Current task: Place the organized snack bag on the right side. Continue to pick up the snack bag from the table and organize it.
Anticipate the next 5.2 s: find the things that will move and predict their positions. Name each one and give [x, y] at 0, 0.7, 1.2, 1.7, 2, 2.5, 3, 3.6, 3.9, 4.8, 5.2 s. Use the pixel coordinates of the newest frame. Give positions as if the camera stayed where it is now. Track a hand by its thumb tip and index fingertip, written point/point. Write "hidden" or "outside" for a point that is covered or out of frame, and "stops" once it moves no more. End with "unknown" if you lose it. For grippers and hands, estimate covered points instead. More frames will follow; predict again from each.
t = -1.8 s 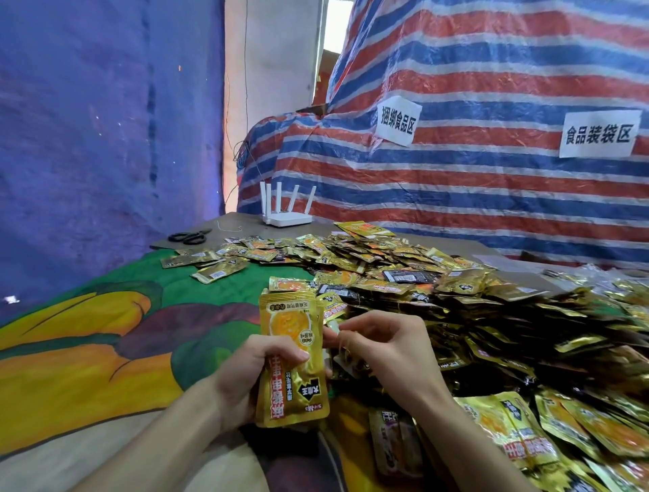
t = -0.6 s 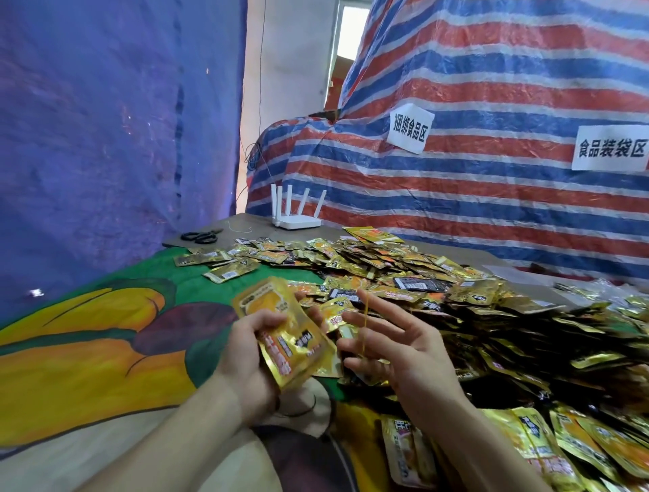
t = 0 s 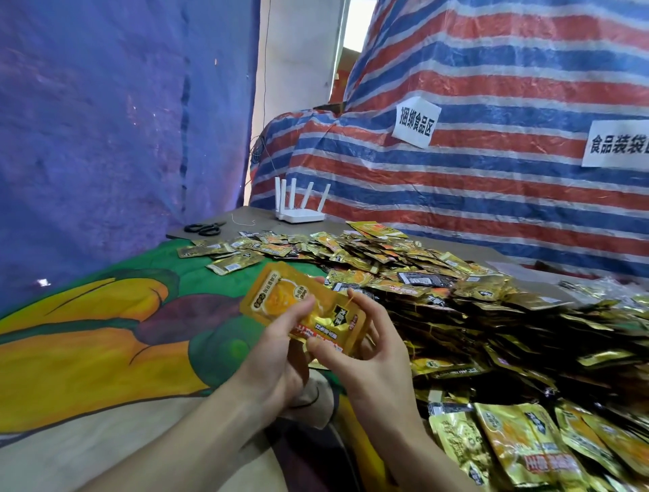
bundle of gold snack packets: [304, 308] [322, 318] [333, 361] [341, 396] stops
black-topped bundle of snack packets: [424, 279] [424, 279] [424, 279] [424, 279] [424, 279] [409, 278] [393, 253] [362, 236] [335, 237] [258, 269] [265, 269]
left hand: [314, 295]/[328, 285] [321, 308]/[345, 293] unknown
right hand: [308, 348]/[338, 294] [309, 359]/[340, 305] [409, 281]/[415, 272] [457, 258]/[449, 259] [459, 265]/[446, 260] [440, 290]/[448, 286] [446, 275]/[442, 276] [430, 231]/[417, 224] [429, 249]/[426, 241] [324, 307]/[325, 299] [338, 272]/[334, 267]

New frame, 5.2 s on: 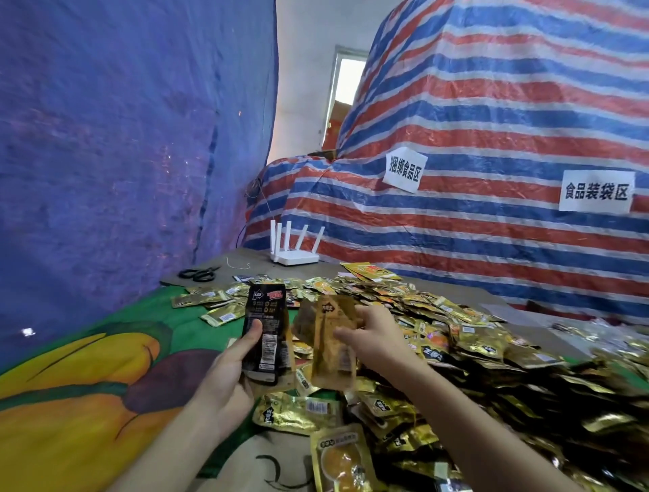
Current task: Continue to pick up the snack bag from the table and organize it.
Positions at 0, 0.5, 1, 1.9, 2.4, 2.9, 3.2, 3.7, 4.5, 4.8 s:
black-topped bundle of snack packets: [265, 333] [340, 357] [355, 378] [469, 401] [416, 409] [407, 408] [404, 410] [389, 400] [381, 405] [395, 407]
left hand: [263, 326]/[283, 331] [333, 352]/[330, 341] [363, 420]/[359, 369] [502, 429]/[484, 413] [439, 426]/[437, 395] [431, 422]/[440, 385] [427, 419]/[439, 382] [409, 400]/[417, 368] [405, 414]/[402, 390] [406, 405]/[422, 380]
right hand: [336, 329]/[332, 324] [355, 348]/[352, 325] [337, 385]/[341, 359] [562, 420]/[546, 388] unknown

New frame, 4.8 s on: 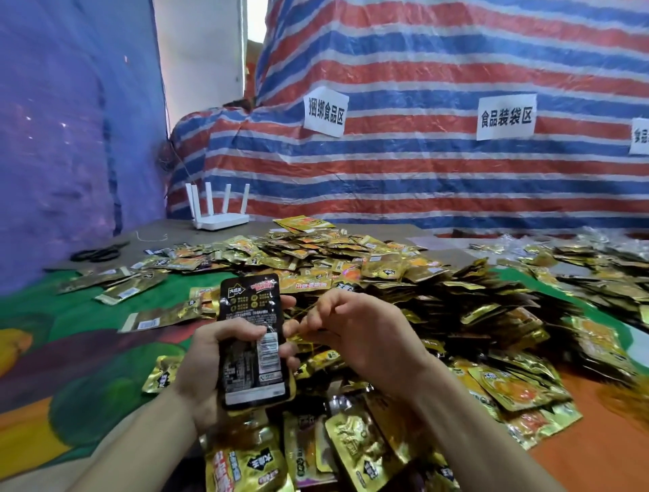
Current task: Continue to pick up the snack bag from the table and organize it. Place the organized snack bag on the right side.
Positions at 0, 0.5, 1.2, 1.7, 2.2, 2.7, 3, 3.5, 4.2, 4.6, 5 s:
black-topped bundle of snack packets: [253, 342] [237, 337] [221, 311] [230, 316] [379, 328] [426, 391] [447, 406] stops
bundle of gold snack packets: hidden hidden hidden hidden hidden hidden hidden hidden [309, 263] [310, 237] [311, 222]
left hand: [271, 338]/[297, 310] [277, 327]/[303, 320] [268, 296]/[291, 288] [265, 294]/[280, 267] [270, 299]/[303, 302] [241, 279]/[256, 286] [218, 261]/[226, 266] [269, 266]/[264, 270] [267, 278]/[260, 270] [254, 240]/[247, 235] [222, 219]/[204, 234]
right hand: [332, 316]/[321, 315] [317, 304]/[312, 265] [250, 358]/[272, 279] [253, 362]/[284, 295] [399, 372]/[385, 309] [430, 429]/[402, 360] [375, 306]/[364, 287] [335, 258]/[334, 259] [325, 265]/[324, 266] [315, 228]/[308, 230] [319, 226]/[314, 224]

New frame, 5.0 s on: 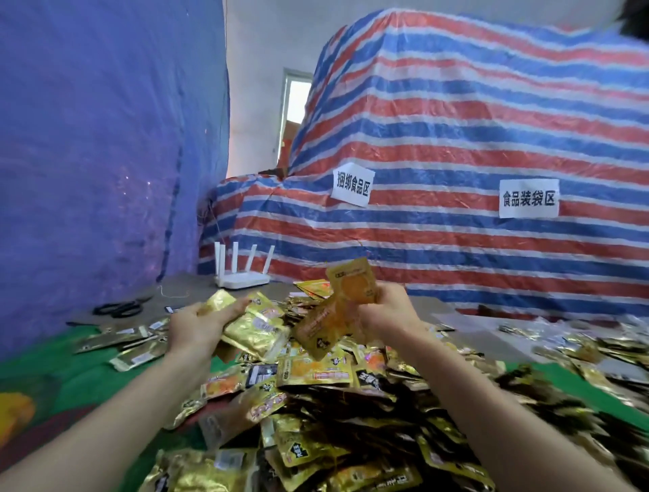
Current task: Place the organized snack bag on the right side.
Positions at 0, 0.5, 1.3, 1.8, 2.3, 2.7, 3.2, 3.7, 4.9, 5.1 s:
bundle of gold snack packets: [340, 304] [339, 412] [319, 425] [333, 428] [314, 412] [309, 420] [335, 438] [354, 466] [339, 465] [341, 466]
left hand: [251, 296]/[230, 308] [238, 373]/[233, 375] [292, 441]/[289, 394] [316, 455]/[308, 427] [301, 402]/[317, 399] [312, 431]/[312, 387] [352, 487]/[333, 407] outside/[358, 457] outside/[349, 436] outside/[349, 436]
right hand: [348, 310]/[343, 307] [335, 390]/[328, 386] [336, 399]/[334, 394] [347, 388]/[336, 383] [328, 397]/[318, 380] [310, 415]/[302, 380] [362, 439]/[366, 389] outside outside outside

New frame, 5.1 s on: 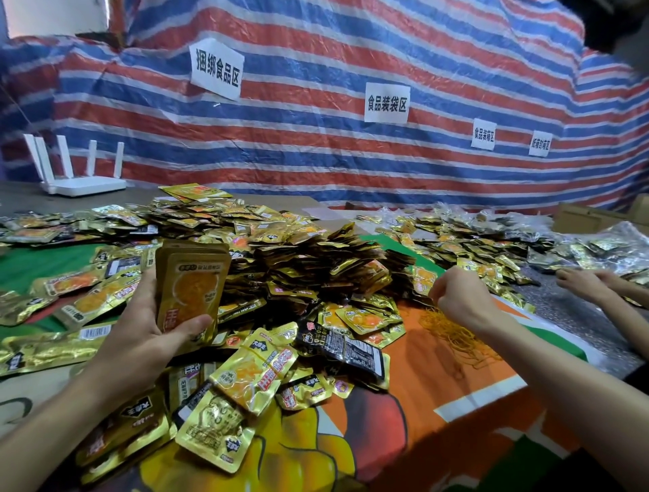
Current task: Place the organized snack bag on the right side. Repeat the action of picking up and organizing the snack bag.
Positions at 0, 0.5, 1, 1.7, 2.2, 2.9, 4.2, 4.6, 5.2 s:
bundle of gold snack packets: [192, 295] [175, 292] [175, 297] [176, 312] [173, 300] [127, 271] [195, 263] [237, 329] [237, 332]
left hand: [210, 322]/[196, 273] [189, 308]/[188, 273] [184, 303]/[179, 276] [179, 317]/[201, 296] [172, 309]/[197, 281] [127, 253]/[159, 250] [120, 257]/[173, 259] [41, 267]/[64, 276] [46, 257]/[56, 266]
right hand: [451, 299]/[432, 299] [310, 275]/[301, 256] [197, 266]/[202, 247] [192, 308]/[188, 307] [223, 254]/[206, 227] [127, 321]/[145, 248] [188, 288]/[202, 245] [245, 296]/[235, 299] [233, 283]/[228, 272]

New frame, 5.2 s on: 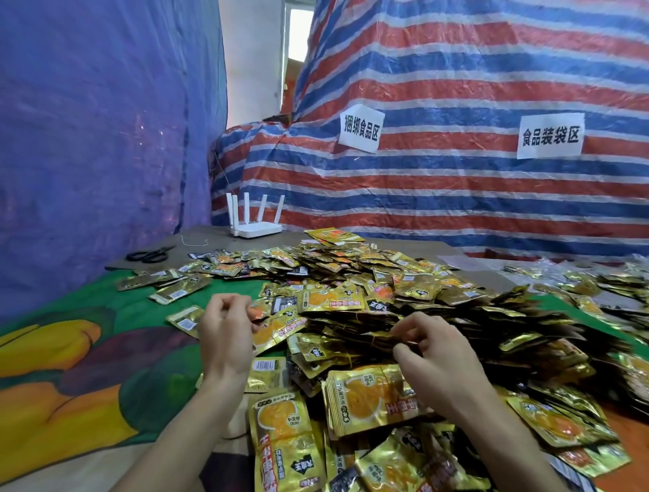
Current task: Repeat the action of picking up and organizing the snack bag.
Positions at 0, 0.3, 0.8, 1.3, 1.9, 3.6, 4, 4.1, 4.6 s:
black snack packet: [284, 303] [284, 303] [284, 303] [283, 297] [270, 290] [244, 318] stops
gold and red-orange snack packets: [258, 309] [258, 309] [258, 309] [258, 309] [225, 313] hidden hidden hidden [180, 289]
gold snack packet: hidden hidden hidden hidden hidden [368, 292] [362, 299] [363, 299] [349, 272]
left hand: [245, 298]/[251, 306] [248, 269]/[253, 278] [285, 298]/[255, 298] [283, 296]/[267, 293] [252, 284]/[248, 268] unknown
right hand: [391, 345]/[386, 331] [361, 297]/[360, 292] [337, 280]/[348, 280] [342, 289]/[357, 288] [349, 285]/[345, 288] [352, 276]/[358, 281] [356, 297]/[369, 293] [358, 298]/[372, 292] [350, 288]/[357, 271]

